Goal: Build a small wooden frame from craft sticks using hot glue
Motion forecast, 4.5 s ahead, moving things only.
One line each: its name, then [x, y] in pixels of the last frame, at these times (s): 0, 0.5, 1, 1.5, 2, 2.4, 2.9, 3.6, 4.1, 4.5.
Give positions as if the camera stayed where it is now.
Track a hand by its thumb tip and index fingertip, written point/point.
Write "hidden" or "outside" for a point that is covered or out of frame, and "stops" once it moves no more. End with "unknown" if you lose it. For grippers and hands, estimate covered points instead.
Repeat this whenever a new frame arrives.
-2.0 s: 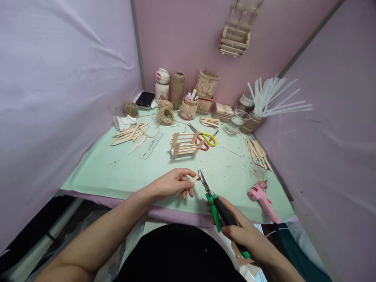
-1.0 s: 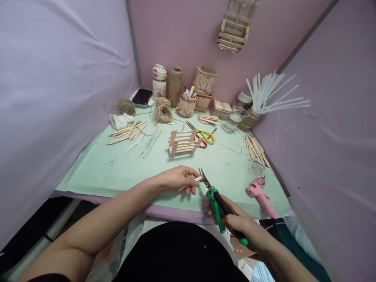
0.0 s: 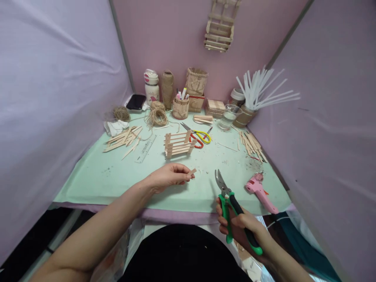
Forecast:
green and black pruning shears: [229, 202] [219, 207] [217, 174] stops
short wooden craft stick: [190, 173] [167, 176] [159, 168] [164, 168] [165, 162] [166, 159] stops
left hand: [196, 177]/[193, 180] [175, 170]/[173, 170] [166, 162]/[162, 165] [168, 159]/[163, 164] [165, 166]/[160, 146] [167, 165]/[167, 140] [166, 163]/[166, 140] [164, 164]/[166, 139] [165, 163]/[166, 139] [165, 160]/[165, 143]
right hand: [232, 222]/[219, 201] [225, 231]/[208, 204] [215, 180]/[222, 167] [168, 176]/[171, 183] [169, 170]/[172, 177] [170, 166]/[173, 172] stops

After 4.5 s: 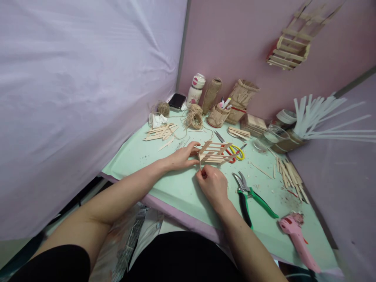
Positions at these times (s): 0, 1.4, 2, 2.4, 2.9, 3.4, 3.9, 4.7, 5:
left hand: [198, 164]/[202, 147] [199, 160]/[203, 159] [200, 159]/[203, 160] [200, 160]/[203, 160] [194, 156]/[197, 153] [195, 156]/[202, 145] [197, 160]/[202, 146] [200, 161]/[203, 158] [201, 161]/[202, 158]

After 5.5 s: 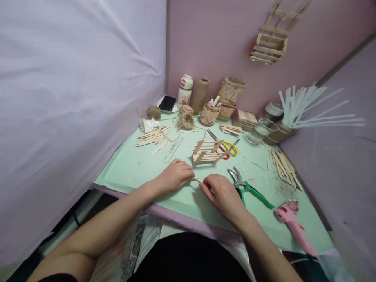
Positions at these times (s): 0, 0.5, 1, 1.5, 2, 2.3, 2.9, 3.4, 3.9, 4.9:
green and black pruning shears: [243, 188] [244, 188] [243, 220] [242, 221] [253, 201] [257, 192] [249, 185] stops
short wooden craft stick: [197, 180] [208, 178] [218, 180] [223, 192] [231, 196] [221, 182] [200, 176] [209, 172] [206, 171] [202, 168]
left hand: [195, 178]/[192, 181] [210, 180]/[209, 185] [220, 182]/[219, 187] [228, 191]/[226, 199] [237, 196]/[235, 202] [225, 183]/[224, 188] [201, 177]/[200, 179] [200, 153]/[201, 146] [200, 155]/[199, 156] [194, 163]/[195, 165]
right hand: [202, 183]/[206, 186] [240, 201]/[254, 186] [251, 243]/[235, 211] [249, 241]/[233, 213] unknown

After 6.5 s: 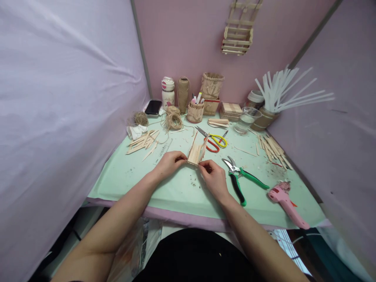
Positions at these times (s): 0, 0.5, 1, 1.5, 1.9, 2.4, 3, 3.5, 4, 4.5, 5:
short wooden craft stick: [193, 164] [192, 164] [192, 163] [194, 178] [196, 182] [197, 183] [186, 176] [178, 173] [178, 173] [178, 172] [183, 141]
pink hot glue gun: [283, 200] [283, 200] [283, 200] [283, 200] [283, 200] [284, 199] [241, 198] [203, 192] [202, 191] stops
left hand: [186, 160]/[187, 161] [186, 160]/[187, 161] [186, 160]/[186, 161] [187, 177]/[185, 175] [190, 181]/[186, 174] [188, 182]/[185, 173] [178, 176]/[176, 168] [171, 173]/[169, 166] [170, 173]/[169, 166] [170, 171]/[168, 165] [175, 140]/[172, 134]
right hand: [201, 165]/[199, 167] [201, 165]/[199, 167] [201, 165]/[199, 168] [207, 184]/[201, 184] [222, 193]/[220, 185] [276, 201]/[287, 200] [245, 208]/[241, 198] [209, 198]/[205, 189] stops

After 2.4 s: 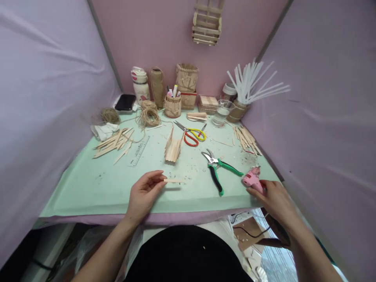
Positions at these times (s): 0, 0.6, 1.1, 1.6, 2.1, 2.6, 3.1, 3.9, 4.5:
short wooden craft stick: [174, 181] [162, 175] [153, 173] [153, 174] [153, 172] [153, 139] [174, 136] [170, 135] [170, 136]
pink hot glue gun: [254, 183] [215, 190] [181, 189] [180, 188] stops
left hand: [165, 181]/[161, 172] [154, 177]/[152, 169] [145, 175]/[143, 167] [144, 175]/[143, 167] [144, 173]/[142, 166] [142, 139]/[140, 132] [173, 134]/[172, 129] [170, 133]/[167, 130] [169, 134]/[167, 130]
right hand: [248, 185]/[257, 183] [219, 199]/[217, 189] [187, 194]/[184, 186] [187, 193]/[183, 185] [188, 193]/[184, 186] [186, 193]/[183, 186] stops

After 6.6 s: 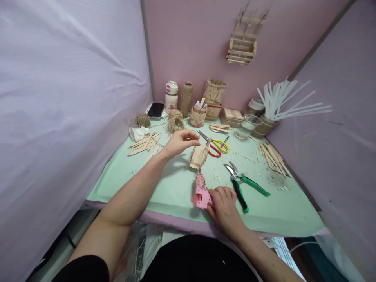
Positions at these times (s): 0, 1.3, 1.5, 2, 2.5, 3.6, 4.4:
pink hot glue gun: [202, 194] [189, 189] [189, 189] [189, 189] [189, 189] [263, 190] [286, 198]
right hand: [209, 199]/[206, 193] [195, 194]/[195, 188] [195, 194]/[195, 189] [195, 194]/[196, 189] [195, 194]/[196, 190] [259, 199]/[262, 193] [222, 154]/[220, 152]

